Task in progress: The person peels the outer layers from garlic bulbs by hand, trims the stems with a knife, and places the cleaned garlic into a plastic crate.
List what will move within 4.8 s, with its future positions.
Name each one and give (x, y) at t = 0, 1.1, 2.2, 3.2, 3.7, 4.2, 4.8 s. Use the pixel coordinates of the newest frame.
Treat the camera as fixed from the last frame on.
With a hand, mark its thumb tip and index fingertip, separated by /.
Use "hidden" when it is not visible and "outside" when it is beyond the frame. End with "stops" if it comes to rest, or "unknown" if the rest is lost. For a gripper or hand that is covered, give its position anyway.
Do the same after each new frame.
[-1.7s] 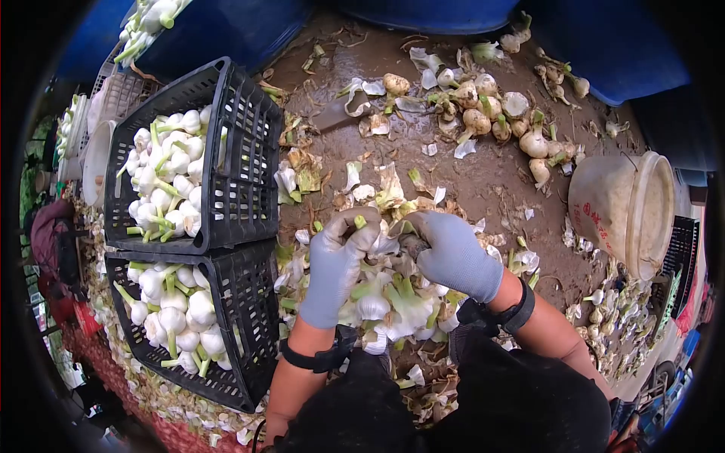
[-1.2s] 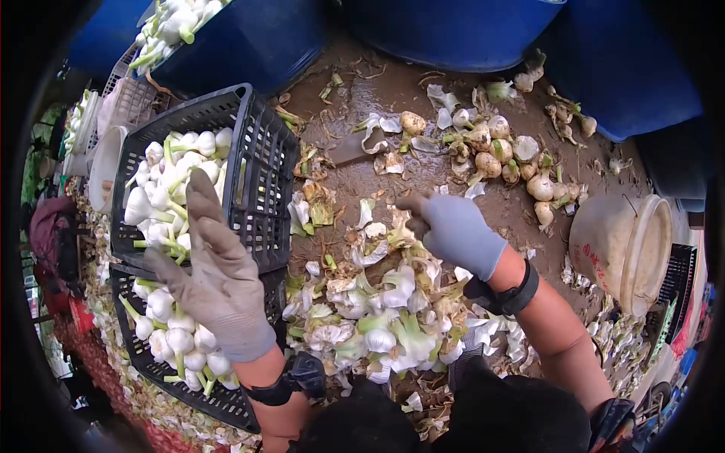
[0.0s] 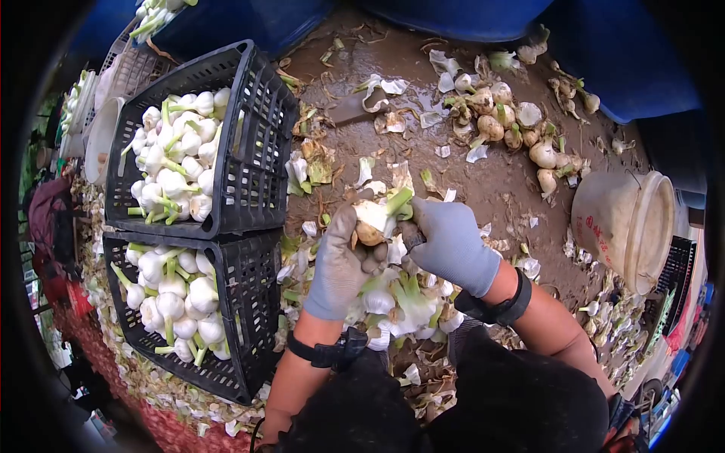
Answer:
small knife: (410, 234) (435, 220) hidden (444, 222) (519, 138) (477, 200) (455, 216)
garlic bulb: (373, 222) (408, 225) (403, 219) (388, 189) hidden hidden hidden
garlic bulb: (513, 138) (513, 138) (513, 138) (513, 138) (463, 166) (406, 199) (403, 218)
left hand: (342, 213)/(375, 202) (380, 206)/(379, 185) (418, 217)/(415, 203) (360, 187)/(381, 178) (264, 182)/(301, 143) (444, 205)/(422, 173) (427, 224)/(416, 194)
right hand: (400, 224)/(408, 217) (433, 219)/(432, 207) (436, 235)/(433, 217) (445, 206)/(440, 166) (526, 137)/(526, 127) (466, 182)/(458, 158) (440, 199)/(431, 202)

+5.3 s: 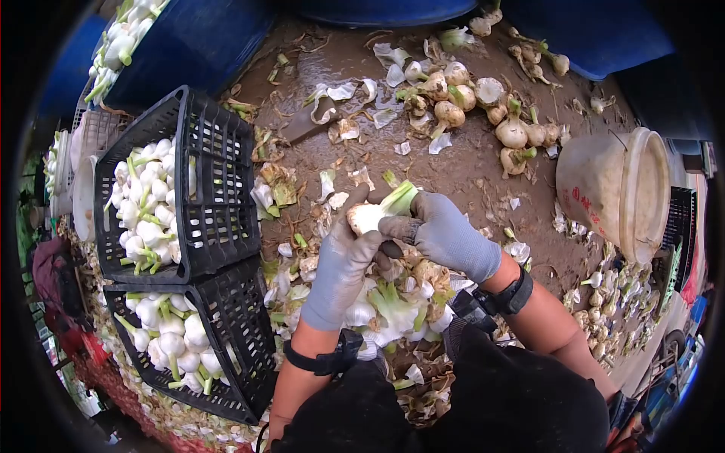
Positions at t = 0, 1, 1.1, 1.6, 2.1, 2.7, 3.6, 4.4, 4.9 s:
small knife: (408, 231) (408, 241) (373, 249) (405, 226) (435, 205) (398, 243) hidden hidden (429, 214)
garlic bulb: (366, 219) (298, 209) (323, 214) (148, 237) hidden hidden hidden hidden hidden
garlic bulb: (512, 133) (512, 133) (512, 133) (497, 134) (369, 235) (346, 235) (283, 206) hidden hidden
garlic bulb: (513, 161) (513, 161) (513, 161) (513, 161) (513, 161) (513, 161) (513, 161) (499, 152) (376, 228)
left hand: (353, 216)/(365, 191) (263, 190)/(299, 185) (285, 187)/(330, 189) (139, 258)/(171, 201) (407, 248)/(382, 195) (312, 231)/(354, 200) (216, 218)/(241, 186) (360, 251)/(344, 218) (398, 249)/(369, 198)
right hand: (383, 220)/(382, 218) (379, 232)/(369, 172) (352, 243)/(343, 184) (494, 147)/(494, 128) (411, 188)/(401, 163) (392, 223)/(401, 219) (424, 280)/(418, 273) (515, 156)/(496, 135) (405, 197)/(405, 216)

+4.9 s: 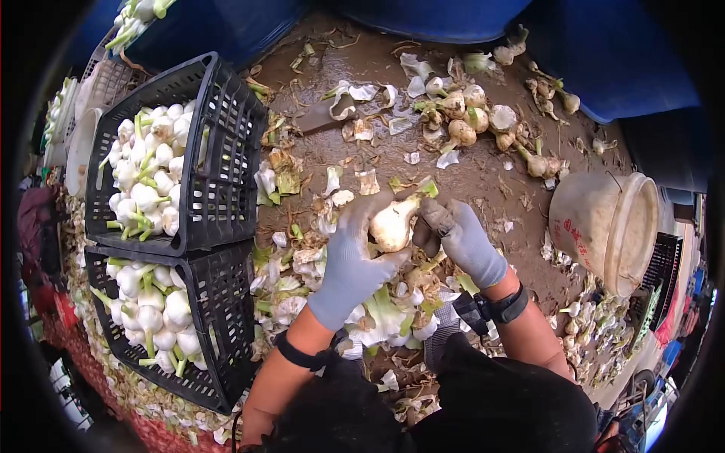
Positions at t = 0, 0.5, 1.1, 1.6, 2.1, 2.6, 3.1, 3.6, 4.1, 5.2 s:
small knife: (438, 223) (401, 239) (391, 274) (421, 230) (446, 192) (411, 245) (399, 255) (388, 250) (401, 247) (438, 246)
garlic bulb: (391, 228) (351, 232) (345, 241) (135, 284) hidden hidden hidden hidden hidden hidden
garlic bulb: (462, 133) (462, 133) (462, 133) (462, 133) (422, 176) (376, 249) (358, 241) (347, 241) (359, 254) (340, 221)
left hand: (402, 252)/(384, 199) (352, 244)/(354, 197) (365, 234)/(360, 223) (104, 304)/(104, 262) (379, 238)/(375, 189) (388, 275)/(373, 220) (364, 266)/(354, 208) (367, 261)/(349, 212) (343, 242)/(354, 243) (303, 213)/(326, 209)
right hand: (419, 203)/(413, 221) (395, 230)/(404, 220) (380, 270)/(378, 256) (433, 286)/(414, 269) (433, 178)/(427, 154) (392, 231)/(392, 247) (381, 246)/(387, 244) (371, 245)/(373, 235) (405, 243)/(402, 230) (428, 240)/(426, 184)

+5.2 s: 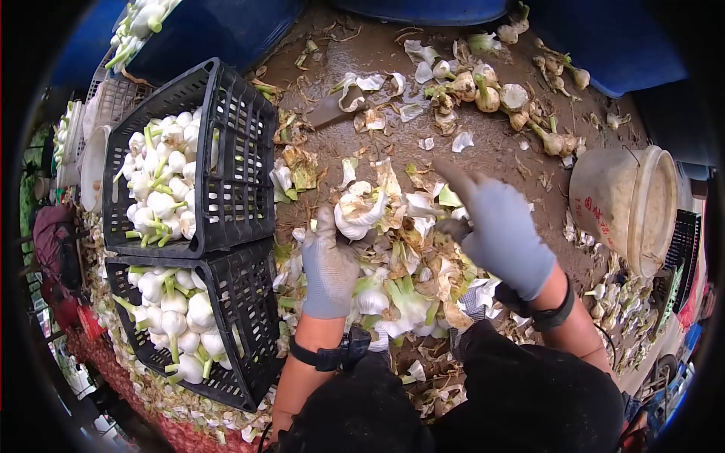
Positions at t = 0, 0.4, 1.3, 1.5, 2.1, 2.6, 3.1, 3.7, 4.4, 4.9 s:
small knife: (457, 230) (449, 188) (449, 212) (432, 228) (422, 231) (410, 237) (414, 241) (414, 259) (413, 285) (416, 235)
garlic bulb: (357, 212) (346, 238) hidden hidden hidden hidden hidden hidden hidden hidden
garlic bulb: (513, 97) (513, 97) (388, 220) (385, 239) (376, 231) (364, 214) (377, 219) (376, 255) (325, 200) hidden
left hand: (319, 206)/(343, 200) (303, 236)/(320, 221) (401, 225)/(385, 193) (413, 257)/(390, 203) (398, 253)/(378, 205) (341, 217)/(346, 180) (405, 225)/(384, 198) (334, 222)/(361, 237) (267, 186)/(295, 182) (368, 179)/(344, 146)
right hand: (446, 225)/(440, 166) (452, 183)/(437, 172) (428, 194)/(416, 188) (413, 211)/(419, 235) (398, 219)/(400, 235) (386, 225)/(394, 215) (396, 245)/(394, 235) (462, 202)/(465, 197) (404, 296)/(379, 282) (431, 116)/(430, 108)

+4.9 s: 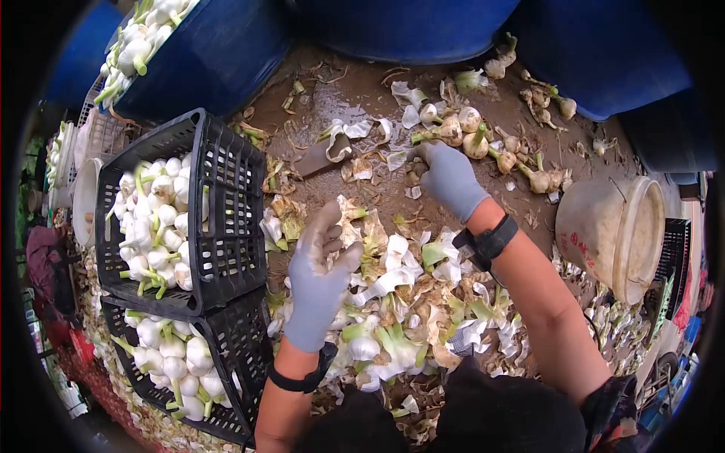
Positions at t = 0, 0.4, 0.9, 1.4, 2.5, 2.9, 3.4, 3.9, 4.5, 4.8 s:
small knife: (403, 295) (404, 258) (399, 285) (400, 301) (396, 234) (394, 208) (382, 273) (399, 276) (418, 279) (406, 289)
garlic bulb: hidden (376, 266) (363, 282) (358, 283) hidden hidden hidden hidden hidden hidden
small garlic bulb: (429, 113) (429, 113) (429, 113) (429, 113) (396, 160) (377, 187) (335, 268) hidden hidden hidden
garlic bulb: (450, 129) (450, 129) (450, 129) (450, 129) (450, 129) (450, 129) (450, 129) (433, 206) (377, 289) (354, 291)
left hand: (356, 245)/(332, 210) (389, 274)/(376, 248) (329, 269)/(366, 259) (343, 266)/(336, 247) (256, 253)/(286, 215) (348, 231)/(342, 213) (352, 275)/(335, 242) (373, 271)/(351, 239) (391, 302)/(368, 253) (322, 280)/(340, 246)
right hand: (418, 169)/(416, 160) (385, 248)/(390, 262) (394, 279)/(391, 266) (382, 301)/(380, 295) (435, 104)/(429, 95) (397, 204)/(368, 144) (355, 263)/(346, 266) (425, 222)/(434, 182) (394, 265)/(402, 289) (394, 277)/(400, 272)

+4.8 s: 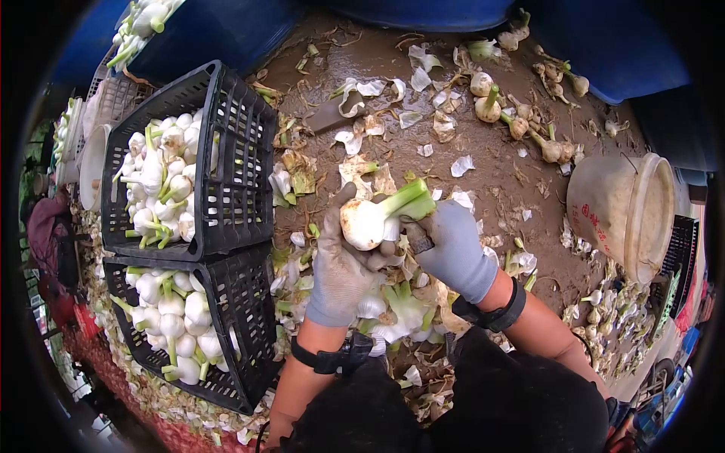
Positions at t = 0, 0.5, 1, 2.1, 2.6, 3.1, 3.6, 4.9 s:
small knife: (417, 238) hidden hidden (415, 236) (416, 237) (411, 249) (400, 257) (444, 226)
garlic bulb: (364, 223) (340, 248) (198, 262) hidden hidden hidden hidden hidden
garlic bulb: (487, 109) (487, 109) (487, 109) (366, 247) (370, 247) (360, 232) (348, 236) hidden
garlic bulb: (518, 128) (518, 128) (518, 128) (518, 128) (518, 128) (518, 128) (518, 128) (408, 232)
left hand: (330, 215)/(350, 187) (379, 251)/(362, 213) (163, 289)/(172, 247) (389, 255)/(372, 205) (405, 261)/(378, 210) (330, 221)/(370, 201) (367, 220)/(362, 205) (422, 251)/(402, 201)
right hand: (405, 224)/(411, 220) (392, 255)/(384, 248) (429, 326)/(420, 315) (392, 226)/(388, 234) (393, 222)/(404, 247) (398, 248)/(404, 236) (392, 257)/(386, 243) (421, 209)/(421, 228)

